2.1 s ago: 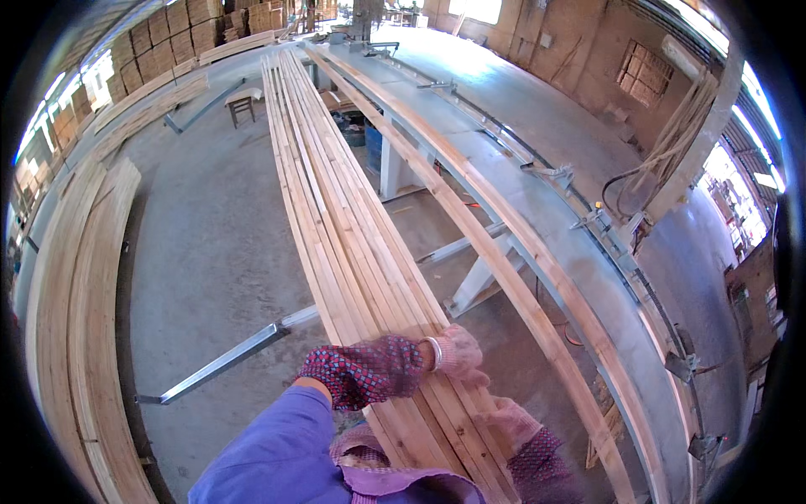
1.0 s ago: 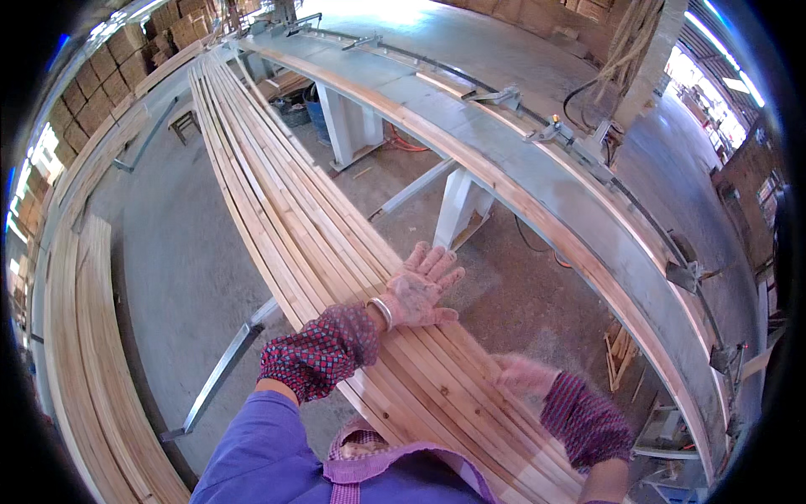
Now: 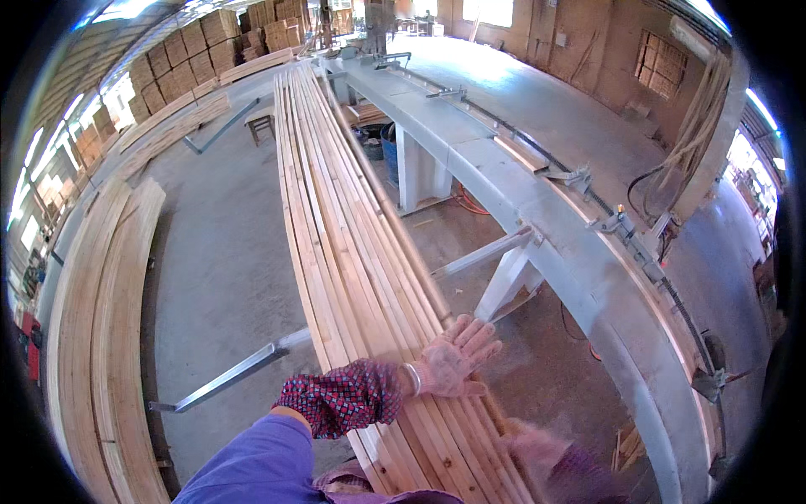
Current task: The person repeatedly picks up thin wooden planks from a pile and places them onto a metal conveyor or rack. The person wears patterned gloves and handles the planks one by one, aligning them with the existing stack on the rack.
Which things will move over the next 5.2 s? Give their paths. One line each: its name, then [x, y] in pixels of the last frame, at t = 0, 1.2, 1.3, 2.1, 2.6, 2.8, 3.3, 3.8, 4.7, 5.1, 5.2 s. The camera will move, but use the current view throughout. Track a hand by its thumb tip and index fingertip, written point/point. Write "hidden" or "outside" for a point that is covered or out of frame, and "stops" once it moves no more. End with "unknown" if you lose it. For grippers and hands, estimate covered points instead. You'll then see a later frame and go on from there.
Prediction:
long thin wooden plank: [471, 368] outside outside outside outside outside hidden hidden hidden hidden hidden
long thin wooden plank: [617, 246] [617, 246] [617, 246] [617, 246] [617, 246] [617, 246] [617, 246] [547, 464] [509, 376] [502, 393] [503, 390]
left hand: [484, 387]/[497, 343] [450, 359]/[446, 344] [458, 357]/[455, 339] [461, 331]/[475, 330] [470, 339]/[462, 325] [468, 338]/[457, 323] [485, 340]/[464, 323] [478, 337]/[453, 324] [500, 369]/[506, 334] [499, 374]/[477, 360] [500, 374]/[485, 357]
right hand: [506, 435]/[506, 425] [447, 410]/[472, 397] [467, 429]/[494, 425] [510, 453]/[520, 466] [506, 445]/[517, 460] [506, 447]/[515, 463] [510, 448]/[514, 460] [508, 453]/[516, 466] [538, 433]/[545, 446] [526, 446]/[524, 447] [529, 439]/[529, 445]

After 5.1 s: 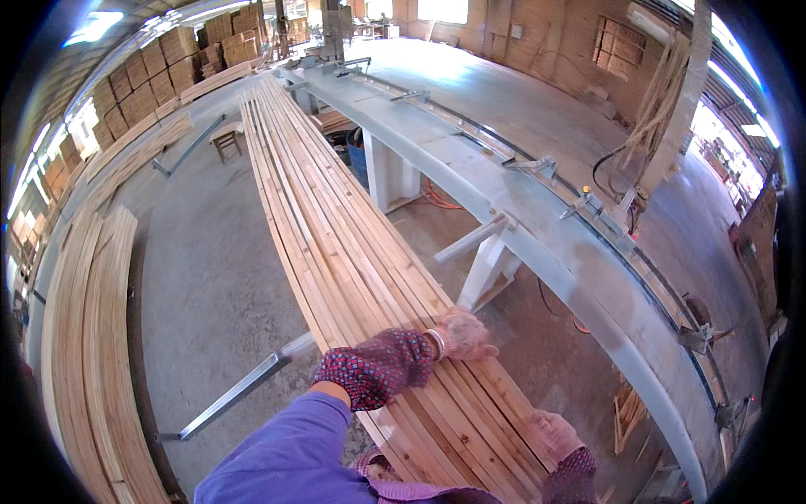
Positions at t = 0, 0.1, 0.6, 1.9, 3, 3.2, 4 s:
long thin wooden plank: [496, 370] [496, 368] [490, 372] [582, 473] [563, 462] [562, 457] [560, 456]
left hand: [490, 352]/[467, 343] [492, 352]/[474, 340] [488, 354]/[467, 343] [476, 328]/[475, 311] [477, 332]/[463, 323] [475, 330]/[463, 323] [475, 326]/[459, 321]
right hand: [529, 415]/[528, 418] [531, 409]/[531, 416] [509, 384]/[512, 395] [527, 396]/[531, 422] [510, 385]/[514, 410] [508, 382]/[512, 408] [516, 388]/[522, 413]

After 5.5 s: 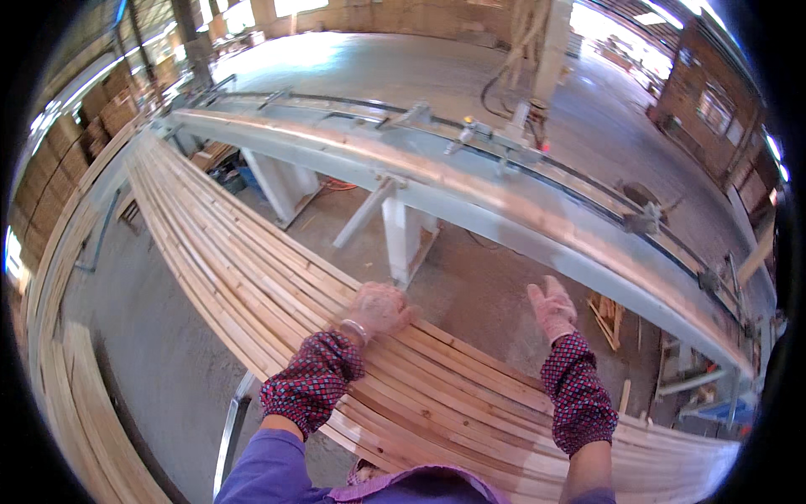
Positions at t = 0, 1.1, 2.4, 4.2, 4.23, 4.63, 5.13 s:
long thin wooden plank: [504, 202] [441, 314] [463, 325] stops
left hand: [415, 311]/[399, 308] [426, 305]/[410, 287] [396, 287]/[391, 270] [419, 300]/[402, 291] stops
right hand: [530, 289]/[548, 277] [467, 331]/[480, 332] [488, 342]/[506, 352] [500, 343]/[511, 355] [501, 343]/[512, 355] stops

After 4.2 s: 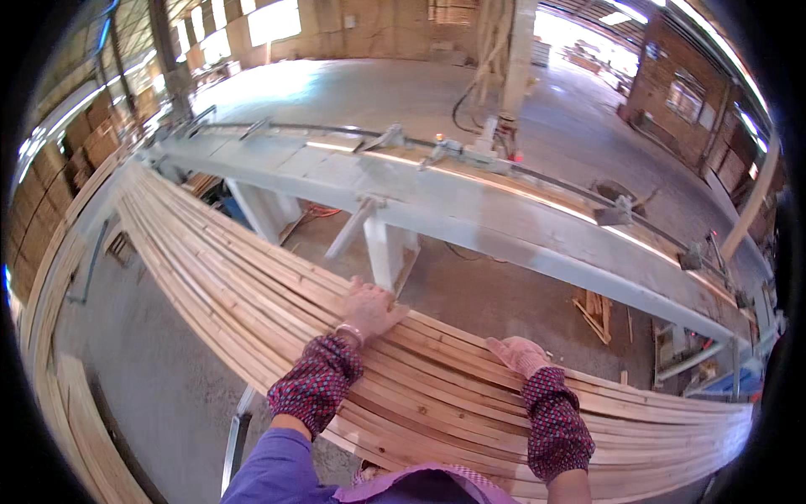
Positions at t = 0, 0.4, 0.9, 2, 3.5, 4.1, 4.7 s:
long thin wooden plank: [523, 195] [523, 195] [523, 195] [523, 195] [464, 256] [419, 302] [427, 311]
left hand: [404, 309]/[386, 303] [408, 310]/[391, 305] [406, 309]/[387, 307] [406, 309]/[389, 309] [402, 316]/[388, 306] [412, 308]/[392, 273] [414, 307]/[396, 283]
right hand: [487, 340]/[499, 352] [492, 338]/[505, 350] [491, 337]/[503, 348] [493, 337]/[506, 349] [508, 261]/[526, 246] [482, 331]/[489, 335] [460, 321]/[464, 326]

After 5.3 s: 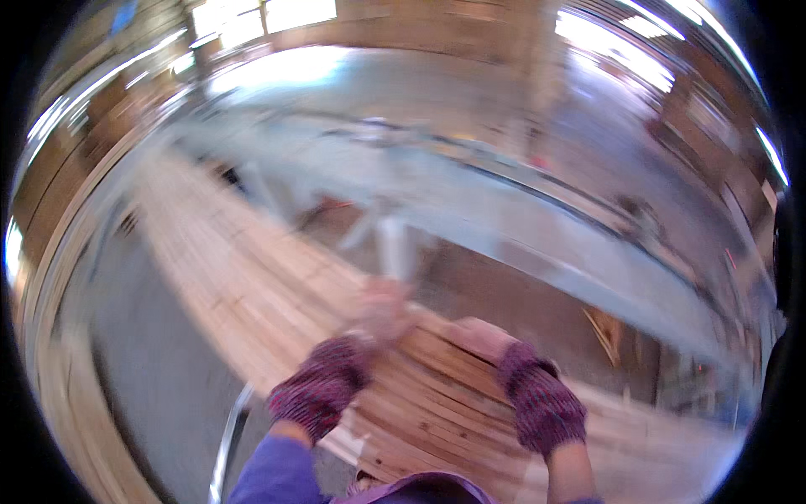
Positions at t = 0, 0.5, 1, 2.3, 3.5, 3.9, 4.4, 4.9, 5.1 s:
long thin wooden plank: [435, 323] [455, 332] stops
left hand: [420, 317]/[406, 294] [392, 306]/[382, 280] [388, 302]/[378, 273] [391, 307]/[380, 283] [411, 316]/[394, 296] stops
right hand: [449, 331]/[450, 337] [493, 342]/[506, 354] [498, 336]/[511, 350] [486, 334]/[501, 349] [503, 342]/[512, 353] [510, 338]/[520, 351] stops

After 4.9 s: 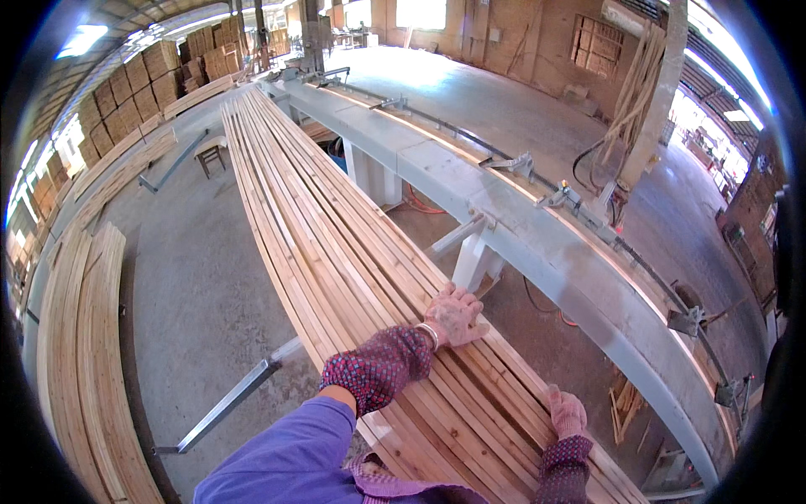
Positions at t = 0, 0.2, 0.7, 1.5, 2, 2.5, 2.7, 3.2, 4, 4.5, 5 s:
long thin wooden plank: [584, 242] [584, 242] [584, 242] [584, 242] [544, 323] [511, 319] [507, 328] [504, 329] [613, 445] stops
left hand: [483, 328]/[473, 309] [484, 328]/[475, 306] [482, 328]/[474, 306] [482, 329]/[474, 306] [474, 332]/[469, 308] [485, 329]/[481, 295] [482, 330]/[479, 294] [486, 329]/[480, 297] [490, 333]/[497, 306] [461, 315]/[465, 283] [458, 315]/[462, 283]
right hand: [553, 386]/[553, 401] [553, 386]/[554, 400] [550, 384]/[552, 401] [555, 384]/[555, 393] [567, 338]/[580, 341] [535, 371]/[541, 383] [525, 376]/[531, 378] [515, 351]/[514, 353] [513, 359]/[514, 363] [543, 377]/[547, 395] [529, 361]/[535, 383]

